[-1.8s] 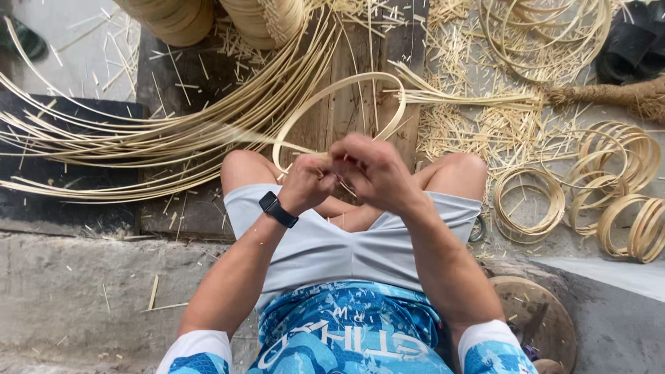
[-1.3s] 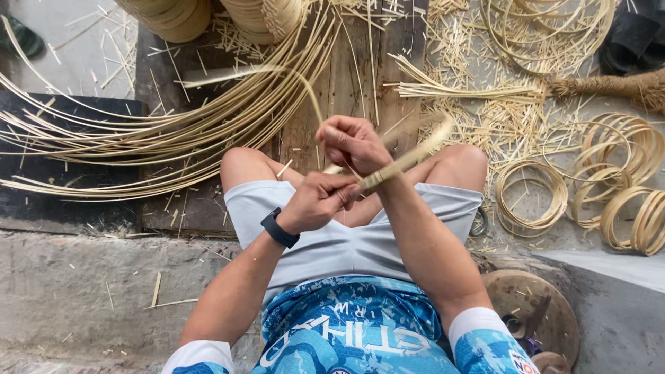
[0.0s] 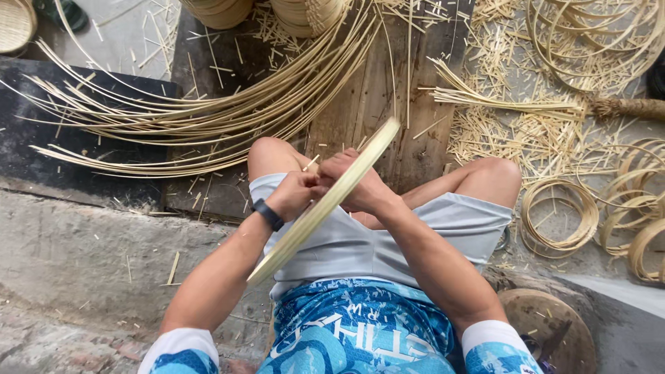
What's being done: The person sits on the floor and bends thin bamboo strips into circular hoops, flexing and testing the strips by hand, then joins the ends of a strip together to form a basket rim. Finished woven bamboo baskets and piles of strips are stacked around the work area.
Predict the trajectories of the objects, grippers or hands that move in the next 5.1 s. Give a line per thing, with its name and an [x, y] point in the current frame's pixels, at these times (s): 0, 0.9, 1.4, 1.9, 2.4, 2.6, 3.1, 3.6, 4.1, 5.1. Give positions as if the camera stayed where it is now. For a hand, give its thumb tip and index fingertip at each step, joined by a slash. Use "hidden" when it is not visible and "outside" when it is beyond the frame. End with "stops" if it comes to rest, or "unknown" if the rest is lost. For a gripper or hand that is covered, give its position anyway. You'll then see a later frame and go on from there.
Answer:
bamboo hoop: [324, 199] [302, 218] [323, 217] [365, 134] [383, 169] [385, 169] [357, 147] [421, 214] [408, 214] [413, 194]
thin bamboo binding strip: [311, 163] [284, 125] [291, 134] [258, 93] [363, 150] [363, 153] [351, 153] [387, 99] [353, 169] [353, 169]
left hand: [336, 181]/[336, 185] [339, 138]/[346, 153] [348, 136]/[346, 161] [301, 92]/[300, 92] [360, 151]/[369, 136] [359, 144]/[367, 130] [332, 123]/[337, 109] [346, 155]/[354, 163] [361, 147]/[372, 161] [353, 122]/[357, 155]
right hand: [316, 186]/[321, 179] [347, 160]/[353, 161] [345, 174]/[345, 165] [493, 131]/[475, 134] [379, 155]/[372, 170] [365, 158]/[366, 182] [369, 187]/[367, 200] [386, 113]/[383, 124] [373, 171]/[393, 144] [405, 123]/[443, 138]

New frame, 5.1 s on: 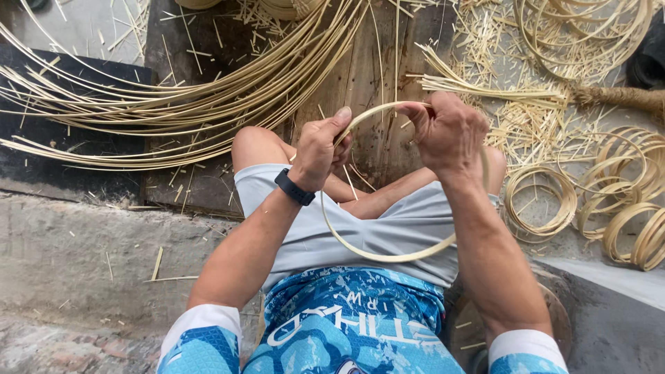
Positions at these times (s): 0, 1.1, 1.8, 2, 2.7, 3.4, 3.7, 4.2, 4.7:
bamboo hoop: [403, 181] [372, 108] hidden hidden hidden hidden hidden hidden hidden
flat bamboo hoop strip: hidden hidden [181, 165] [206, 147] [322, 206] [361, 210] [368, 207] [358, 184] [364, 195]
left hand: [342, 108]/[346, 142] [271, 83]/[294, 107] [234, 145]/[224, 137] [230, 128]/[223, 127] [284, 210]/[283, 200] [134, 118]/[126, 101] [313, 116]/[329, 115] [384, 152]/[373, 174] [375, 180]/[367, 191]
right hand: [395, 108]/[432, 124] [471, 108]/[440, 110] [512, 149]/[498, 150] [508, 149]/[493, 150] [551, 144]/[565, 134] [617, 133]/[645, 121] [449, 144]/[440, 129] [407, 174]/[374, 166] [391, 193]/[393, 171]

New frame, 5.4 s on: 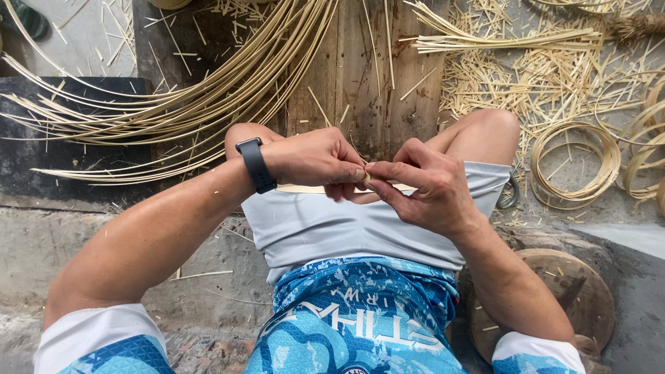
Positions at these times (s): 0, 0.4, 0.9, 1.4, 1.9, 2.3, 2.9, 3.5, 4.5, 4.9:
thin bamboo binding strip: [320, 108] [320, 108] [320, 108] [333, 123] [348, 137] [309, 145] [316, 144] [232, 77] [274, 99] [327, 139]
flat bamboo hoop strip: [353, 185] [363, 170] [371, 146] [285, 91] [312, 76] [313, 89] [323, 98] [336, 96] [364, 106] [365, 97]
left hand: [366, 177]/[360, 192] [371, 147]/[379, 161] [326, 132]/[348, 143] [245, 122]/[264, 126] [284, 133]/[301, 138] [294, 151]/[307, 152] [303, 150]/[315, 159] [330, 143]/[332, 163] [329, 141]/[331, 161] [330, 133]/[337, 145]
right hand: [375, 184]/[372, 165] [403, 153]/[431, 146] [441, 95]/[448, 101] [352, 165]/[335, 154] [350, 142]/[349, 132] [323, 152]/[327, 153] [333, 136]/[331, 136] [315, 119]/[322, 107] [340, 136]/[330, 131] [342, 160]/[343, 159]

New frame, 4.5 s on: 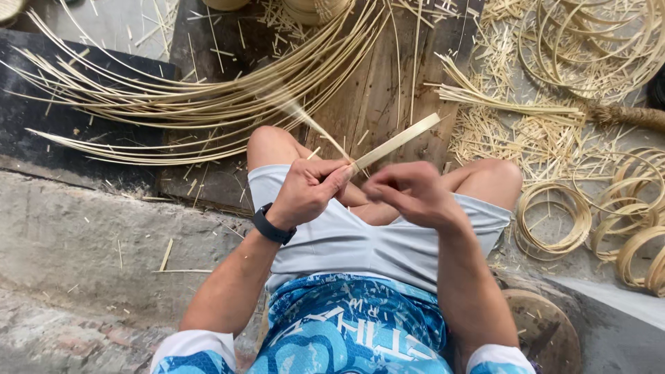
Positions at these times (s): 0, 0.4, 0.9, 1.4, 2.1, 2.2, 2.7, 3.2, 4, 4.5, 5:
thin bamboo binding strip: [312, 123] [366, 171] [351, 108] [381, 166] [371, 168] [361, 168] [323, 172] hidden hidden [362, 176] [372, 158]
flat bamboo hoop strip: [390, 145] [390, 138] [411, 167] [369, 125] [356, 141] [370, 143] [344, 147] [338, 240] [355, 249] [286, 195] [297, 232]
left hand: [352, 170]/[348, 188] [353, 163]/[355, 174] [375, 197]/[373, 205] [366, 148]/[367, 155] [349, 176]/[361, 167] [344, 176]/[357, 165] [292, 172]/[283, 157] [320, 182]/[322, 180] [349, 178]/[350, 169] [352, 160]/[358, 161] [361, 163]/[370, 161]
right hand: [366, 169]/[357, 162] [374, 192]/[376, 191] [368, 132]/[360, 143] [387, 174]/[375, 168] [368, 177]/[365, 166] [364, 183]/[361, 176] [299, 164]/[282, 162] [312, 181]/[314, 172] [354, 165]/[353, 164] [367, 175]/[359, 171] [369, 177]/[369, 173]

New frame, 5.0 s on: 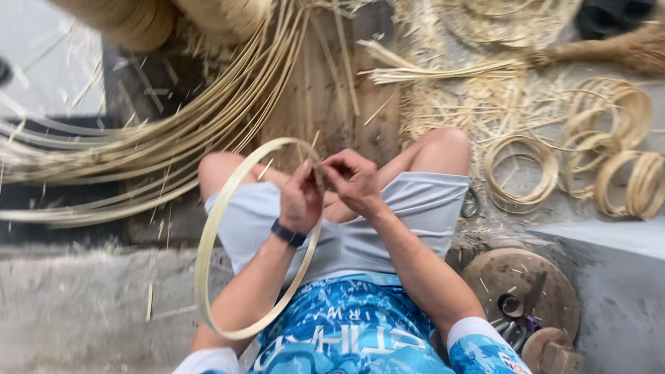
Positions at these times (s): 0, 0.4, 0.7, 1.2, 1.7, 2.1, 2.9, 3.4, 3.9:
thin bamboo binding strip: [315, 145] [323, 163] [326, 166] hidden hidden hidden hidden hidden hidden
flat bamboo hoop strip: [260, 237] [272, 230] [280, 235] [321, 190] [325, 181] [337, 187] [341, 172] [358, 208] [350, 224]
left hand: [308, 154]/[317, 150] [301, 140]/[316, 152] [310, 143]/[322, 155] [290, 109]/[280, 115] [279, 126]/[281, 111] [312, 157]/[322, 139] [286, 140]/[289, 137] [298, 147]/[309, 158] [281, 125]/[305, 174]
right hand: [322, 166]/[321, 162] [324, 165]/[327, 163] [331, 166]/[333, 162] [387, 128]/[381, 130] [333, 137]/[329, 159] [323, 144]/[317, 163] [299, 144]/[300, 146] [307, 172]/[319, 144] [303, 166]/[325, 158]

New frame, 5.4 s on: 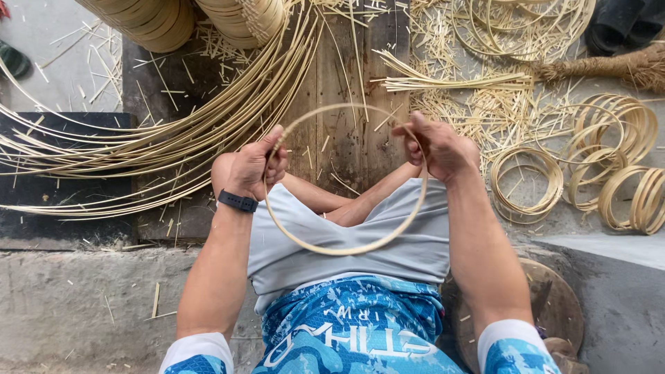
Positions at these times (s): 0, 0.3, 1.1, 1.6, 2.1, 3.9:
long flat bamboo strip: hidden hidden [178, 203] [179, 148] [192, 208] [321, 192]
left hand: [276, 118]/[281, 148] [273, 123]/[278, 153] [223, 173]/[218, 162] [186, 136]/[177, 135] [181, 217]/[175, 217] [117, 148]/[128, 123]
right hand: [415, 108]/[398, 129] [392, 118]/[390, 135] [459, 144]/[459, 145] [435, 145]/[440, 146] [372, 113]/[381, 111] [556, 84]/[561, 83]

